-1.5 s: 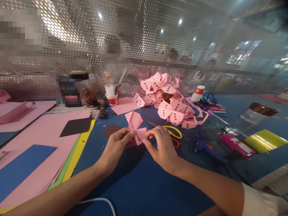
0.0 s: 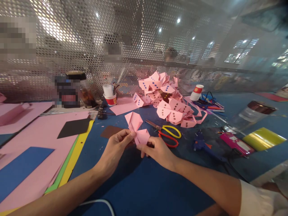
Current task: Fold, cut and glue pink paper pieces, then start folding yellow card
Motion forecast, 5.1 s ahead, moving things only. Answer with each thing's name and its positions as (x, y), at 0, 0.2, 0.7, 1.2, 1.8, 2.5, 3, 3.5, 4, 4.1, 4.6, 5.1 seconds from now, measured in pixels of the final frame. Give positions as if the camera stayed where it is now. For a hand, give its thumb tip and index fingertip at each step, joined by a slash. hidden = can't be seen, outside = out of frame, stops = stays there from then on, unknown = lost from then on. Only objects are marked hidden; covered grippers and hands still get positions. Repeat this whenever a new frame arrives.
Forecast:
right hand: (137, 146)/(141, 154) (137, 149)/(141, 155) (137, 148)/(142, 157) (138, 148)/(143, 158) (137, 149)/(137, 151) (139, 149)/(141, 159) (138, 148)/(136, 152) (138, 147)/(136, 154) (141, 141)/(135, 151) (141, 141)/(136, 152) (140, 148)/(141, 156) (141, 143)/(136, 152)

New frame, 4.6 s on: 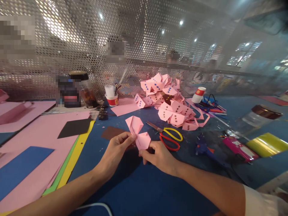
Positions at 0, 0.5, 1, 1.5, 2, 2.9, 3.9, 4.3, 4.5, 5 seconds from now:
left hand: (138, 134)/(138, 143) (136, 133)/(136, 141) (137, 135)/(137, 143) (137, 135)/(136, 143) (136, 135)/(139, 140) (145, 143)/(144, 144) (146, 146)/(143, 149) (143, 147)/(144, 145) stops
right hand: (141, 151)/(142, 159) (142, 146)/(137, 155) (140, 151)/(143, 161) (142, 146)/(139, 158) (145, 141)/(142, 149) (145, 140)/(143, 149) (143, 145)/(141, 151) stops

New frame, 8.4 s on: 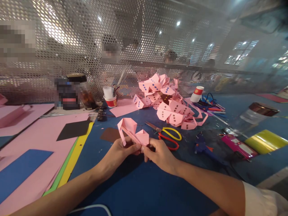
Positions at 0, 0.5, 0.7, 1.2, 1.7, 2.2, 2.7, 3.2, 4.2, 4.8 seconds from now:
pink folded paper glasses: (134, 134) (134, 133) (134, 134) (131, 133) (133, 138) (133, 138) (133, 138) (130, 137) (136, 134) (133, 147)
left hand: (143, 145)/(143, 146) (141, 142)/(143, 145) (141, 142)/(143, 143) (139, 141)/(141, 141) (142, 146)/(144, 142) (143, 146)/(144, 140) (143, 145)/(145, 139) (142, 143)/(143, 141) (128, 131)/(127, 123) (120, 147)/(119, 146)
right hand: (142, 148)/(142, 154) (141, 147)/(143, 153) (141, 148)/(142, 153) (144, 141)/(142, 148) (142, 145)/(142, 147) (143, 144)/(143, 146) (143, 144)/(143, 143) (145, 140)/(146, 141) (152, 133)/(148, 133) (147, 143)/(145, 143)

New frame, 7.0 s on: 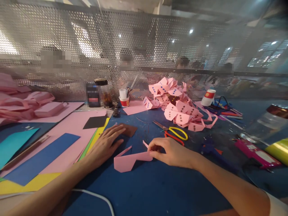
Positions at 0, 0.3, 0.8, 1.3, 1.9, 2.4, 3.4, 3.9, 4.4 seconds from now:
pink folded paper glasses: (134, 158) (136, 153) (136, 153) (136, 154) (136, 155) (136, 151) stops
small brown card: (127, 130) (126, 134) (125, 134) (124, 132) (104, 126) (105, 129) stops
left hand: (124, 140)/(127, 130) (123, 140)/(125, 132) (124, 142)/(126, 134) (124, 139)/(125, 136) (99, 130)/(99, 128) (121, 142)/(124, 141) (124, 146)/(124, 146) stops
right hand: (152, 154)/(150, 154) (152, 148)/(149, 146) (152, 147)/(149, 148) (151, 148)/(149, 149) (151, 150)/(149, 151) (152, 146)/(150, 149) (153, 144)/(150, 146) stops

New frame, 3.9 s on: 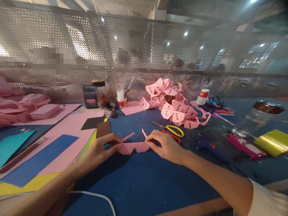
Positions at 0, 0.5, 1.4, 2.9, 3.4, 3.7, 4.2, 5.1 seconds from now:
pink folded paper glasses: (134, 146) (134, 146) (129, 150) (138, 172) (142, 179) stops
left hand: (122, 144)/(122, 146) (123, 144)/(122, 146) (120, 138)/(123, 134) (142, 147)/(141, 148) (143, 147)/(141, 149) (142, 148)/(141, 151) (141, 145)/(140, 152) (142, 148)/(141, 154)
right hand: (150, 143)/(147, 145) (149, 142)/(147, 143) (147, 145)/(144, 147) (148, 148)/(147, 151) (144, 149)/(146, 150) (144, 150)/(145, 151) (144, 150)/(144, 151) (145, 152)/(145, 152)

